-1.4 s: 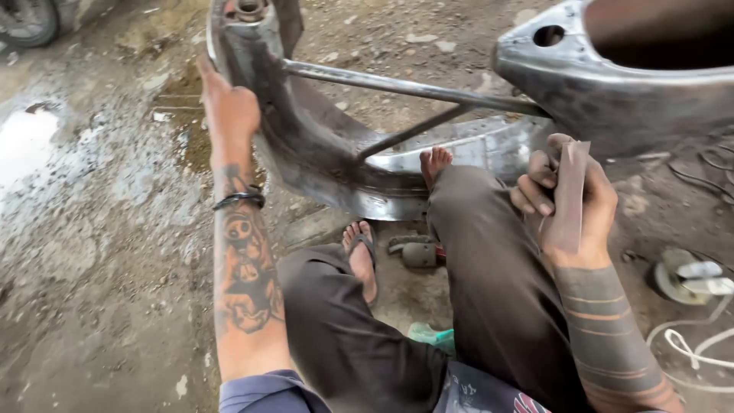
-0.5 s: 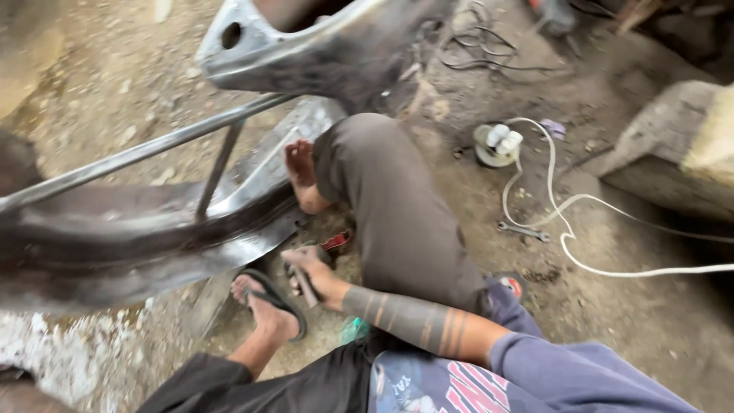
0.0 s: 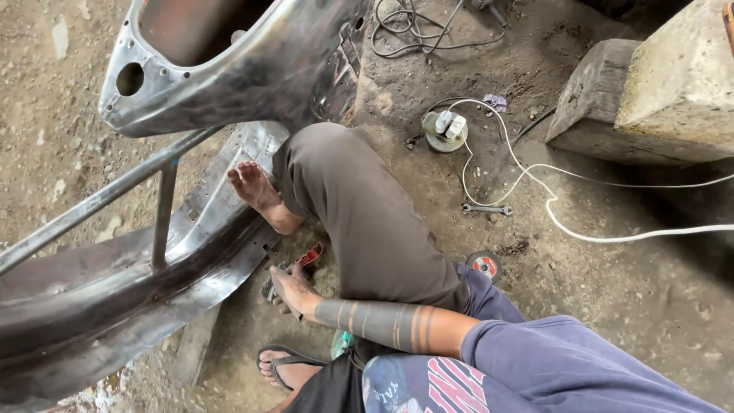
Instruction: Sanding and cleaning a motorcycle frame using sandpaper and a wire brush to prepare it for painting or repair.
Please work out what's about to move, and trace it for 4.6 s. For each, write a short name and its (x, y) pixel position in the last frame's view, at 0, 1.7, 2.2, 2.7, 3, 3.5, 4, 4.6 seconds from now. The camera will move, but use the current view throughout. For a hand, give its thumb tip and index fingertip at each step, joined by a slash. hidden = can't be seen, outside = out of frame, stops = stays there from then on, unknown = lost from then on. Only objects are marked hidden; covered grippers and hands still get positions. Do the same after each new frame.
bare metal scooter frame: (158, 273) outside outside outside outside outside outside outside
folded brown sandpaper: (283, 294) hidden outside outside outside outside outside outside
left hand: (227, 393)/(227, 369) outside outside outside outside outside outside outside

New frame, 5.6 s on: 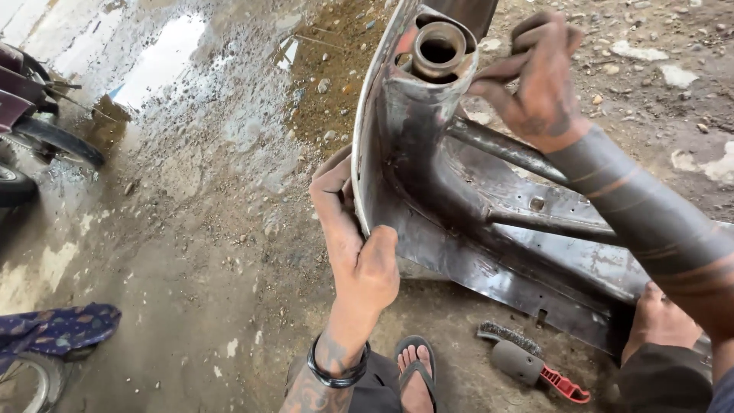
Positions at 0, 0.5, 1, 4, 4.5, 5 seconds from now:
bare metal scooter frame: (489, 216) (444, 227) (446, 224) (551, 229) (493, 280) (480, 315)
folded brown sandpaper: (495, 71) (492, 75) (484, 87) hidden hidden (478, 117)
left hand: (384, 220)/(363, 170) (378, 238)/(400, 185) (379, 242)/(395, 210) (375, 225)/(353, 198) (377, 214)/(357, 194) (370, 226)/(369, 201)
right hand: (474, 95)/(492, 65) (470, 107)/(482, 79) (460, 113)/(481, 89) unknown

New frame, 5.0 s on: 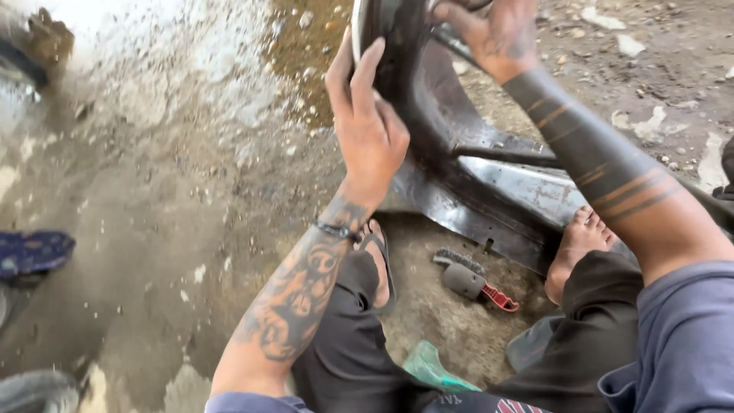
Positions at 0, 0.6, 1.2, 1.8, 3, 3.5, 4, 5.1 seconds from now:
bare metal scooter frame: (455, 153) (430, 132) (432, 129) (432, 124) (492, 126) (492, 126) (485, 106) (476, 106)
folded brown sandpaper: (468, 9) (449, 6) outside outside (479, 127) (474, 38) (454, 6) (448, 17)
left hand: (368, 92)/(375, 47) (371, 93)/(381, 48) (374, 93)/(382, 48) (375, 90)/(382, 49) (472, 124)/(466, 104) (449, 89)/(457, 61) (438, 89)/(443, 76) (430, 89)/(441, 88)
right hand: (428, 2)/(437, 9) (398, 39)/outside (424, 19)/outside (420, 3)/outside (452, 176)/(481, 78) (436, 77)/outside (414, 24)/outside (416, 47)/outside

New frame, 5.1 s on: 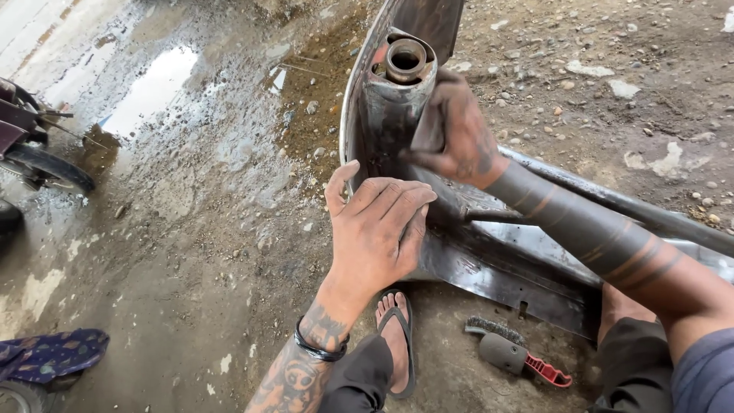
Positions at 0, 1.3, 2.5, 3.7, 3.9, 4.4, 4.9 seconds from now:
bare metal scooter frame: (468, 216) (459, 232) (455, 235) (478, 220) stops
folded brown sandpaper: (429, 124) (452, 197) (453, 203) (454, 103) (452, 101) (449, 99) (444, 126)
left hand: (419, 203)/(430, 199) (400, 210)/(421, 206) (406, 215)/(425, 204) (421, 216)/(440, 183) (424, 216)/(440, 183) (422, 213)/(440, 185) (421, 213)/(438, 189)
right hand: (403, 154)/(430, 105) (442, 250)/(433, 174) (443, 256)/(434, 184) (418, 128)/(441, 95) (423, 116)/(446, 87) (434, 117)/(444, 75) (437, 141)/(440, 94)

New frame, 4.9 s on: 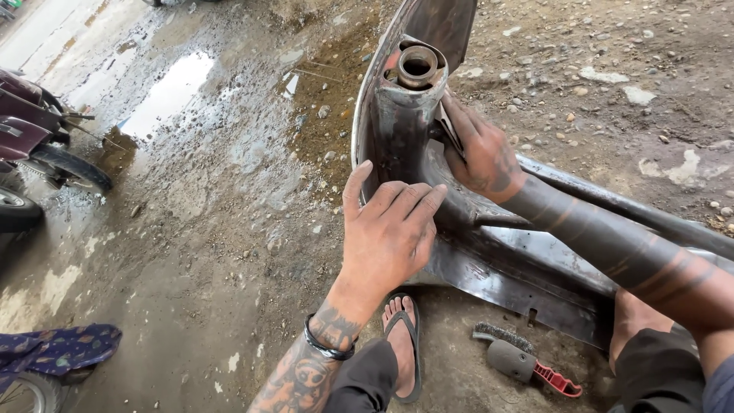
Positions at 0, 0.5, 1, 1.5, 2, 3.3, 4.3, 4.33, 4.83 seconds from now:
bare metal scooter frame: (477, 221) (470, 221) (466, 221) (461, 220) (464, 219) (466, 219) (466, 218) (466, 218) (473, 225)
folded brown sandpaper: (451, 128) (455, 131) (429, 140) (433, 135) (444, 119) (437, 126) (434, 133) (436, 132) (490, 111)
left hand: (426, 213)/(443, 190) (428, 216)/(439, 201) (426, 217)/(438, 203) (425, 217)/(437, 203) (426, 216)/(438, 202) (425, 216)/(437, 202) (424, 217)/(438, 203) stops
right hand: (444, 143)/(447, 97) (456, 121)/(443, 101) (420, 161)/(420, 143) (420, 145)/(429, 128) (455, 114)/(451, 112) (420, 134)/(440, 126) (421, 137)/(431, 125) (436, 129)/(434, 118) (485, 100)/(487, 93)

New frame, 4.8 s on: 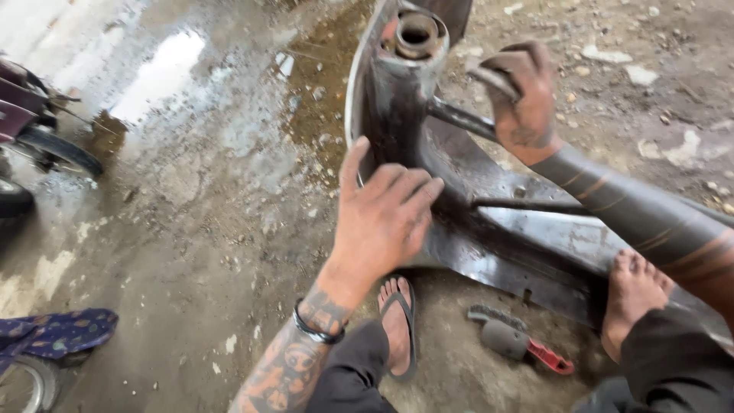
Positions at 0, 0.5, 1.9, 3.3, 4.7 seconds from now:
bare metal scooter frame: (473, 203) (499, 300) (499, 300) (498, 231) (512, 213)
folded brown sandpaper: (493, 83) (456, 250) (449, 353) stops
red-handled wire brush: (520, 338) (520, 338) (506, 231) (454, 126) (446, 155)
left hand: (426, 201)/(439, 185) (466, 271)/(464, 263) (335, 280)/(347, 284) (365, 129)/(355, 61) (365, 148)/(354, 62)

